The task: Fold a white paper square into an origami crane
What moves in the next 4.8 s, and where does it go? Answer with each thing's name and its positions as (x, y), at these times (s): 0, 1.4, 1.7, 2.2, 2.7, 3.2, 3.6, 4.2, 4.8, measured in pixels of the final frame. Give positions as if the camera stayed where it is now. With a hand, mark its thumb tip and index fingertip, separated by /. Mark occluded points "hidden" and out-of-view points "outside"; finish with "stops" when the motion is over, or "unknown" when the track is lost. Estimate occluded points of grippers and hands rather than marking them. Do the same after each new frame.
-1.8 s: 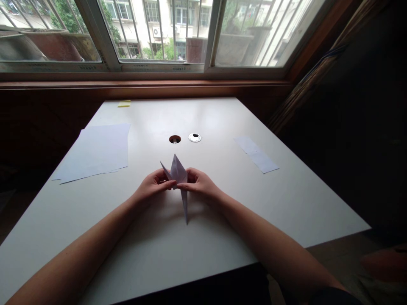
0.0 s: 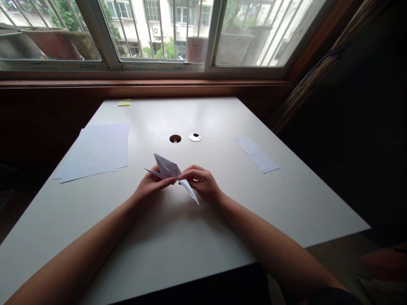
white origami paper crane: (169, 169) (168, 194) (171, 193) (171, 179) (169, 174) (170, 172) (170, 170) stops
left hand: (175, 180)/(174, 171) (174, 185)/(177, 183) (176, 186)/(181, 183) (177, 182)/(179, 180) (178, 182)/(178, 177) (177, 182)/(176, 179) (176, 181)/(177, 177) (175, 178)/(176, 175) (175, 179)/(175, 174)
right hand: (182, 181)/(179, 180) (184, 178)/(182, 172) (184, 178)/(187, 163) (184, 177)/(181, 173) stops

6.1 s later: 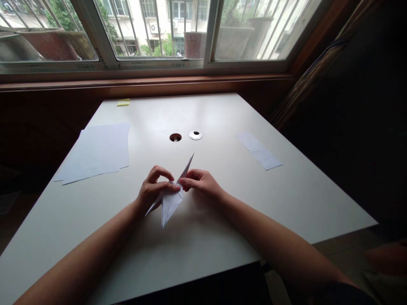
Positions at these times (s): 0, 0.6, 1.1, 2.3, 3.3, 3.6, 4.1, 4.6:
white origami paper crane: (172, 201) (168, 193) (167, 179) (169, 172) (173, 167) (175, 165) stops
left hand: (177, 189)/(179, 190) (176, 188)/(178, 187) (176, 183)/(174, 182) (176, 183)/(175, 177) (178, 178)/(176, 177) (176, 174)/(176, 172) (170, 169)/(168, 168) (167, 167)/(166, 168)
right hand: (181, 182)/(183, 183) (183, 184)/(182, 181) (183, 185)/(180, 181) (181, 184)/(180, 178) (181, 180)/(181, 179) (182, 176)/(183, 178) (182, 177)/(181, 176) (183, 174)/(182, 174)

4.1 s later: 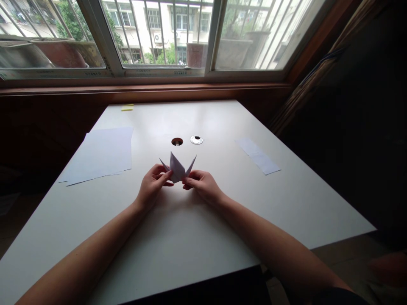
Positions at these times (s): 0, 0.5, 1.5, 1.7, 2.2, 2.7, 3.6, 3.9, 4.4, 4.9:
white origami paper crane: (177, 170) (178, 168) (182, 164) (183, 163) (186, 164) (185, 165) (182, 169) (181, 168) (186, 170) (185, 168)
left hand: (172, 172)/(170, 171) (169, 170)/(168, 171) (173, 176)/(172, 174) (179, 184)/(181, 180) (177, 182)/(179, 177) (177, 181)/(177, 178) (173, 178)/(170, 175) (173, 177)/(167, 177) (179, 181)/(176, 177) (175, 177)/(174, 175)
right hand: (184, 180)/(183, 180) (185, 178)/(183, 178) (188, 174)/(186, 174) (189, 172)/(186, 173) (187, 177)/(185, 174) (187, 177)/(185, 175) (182, 184)/(182, 182) stops

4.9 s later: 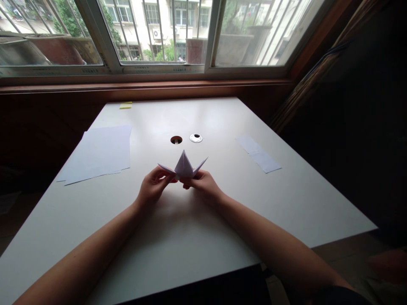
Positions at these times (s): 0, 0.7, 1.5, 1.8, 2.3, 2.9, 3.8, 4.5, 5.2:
white origami paper crane: (184, 167) (184, 166) (183, 167) (180, 167) (180, 167) (179, 166) (179, 167) (181, 169) (177, 173)
right hand: (183, 181)/(182, 181) (183, 180)/(183, 181) (182, 182)/(182, 183) (183, 181)/(181, 182) (185, 179)/(185, 181) (184, 179)/(183, 176) (187, 178)/(197, 155) (190, 174)/(197, 160) (185, 181)/(188, 173)

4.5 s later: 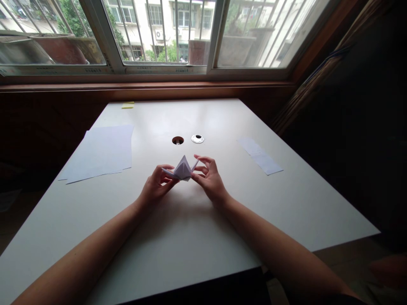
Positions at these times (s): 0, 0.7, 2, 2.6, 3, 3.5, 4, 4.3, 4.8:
left hand: (177, 182)/(173, 171) (178, 183)/(175, 179) (177, 183)/(179, 177) (179, 185)/(176, 168) (178, 190)/(179, 183) (178, 187)/(184, 180) (177, 186)/(185, 182) (175, 184)/(176, 178) (174, 183)/(178, 177)
right hand: (192, 175)/(199, 161) (187, 182)/(189, 174) (190, 178)/(185, 174) (186, 184)/(184, 178) (187, 185)/(184, 180) (189, 180)/(186, 180) stops

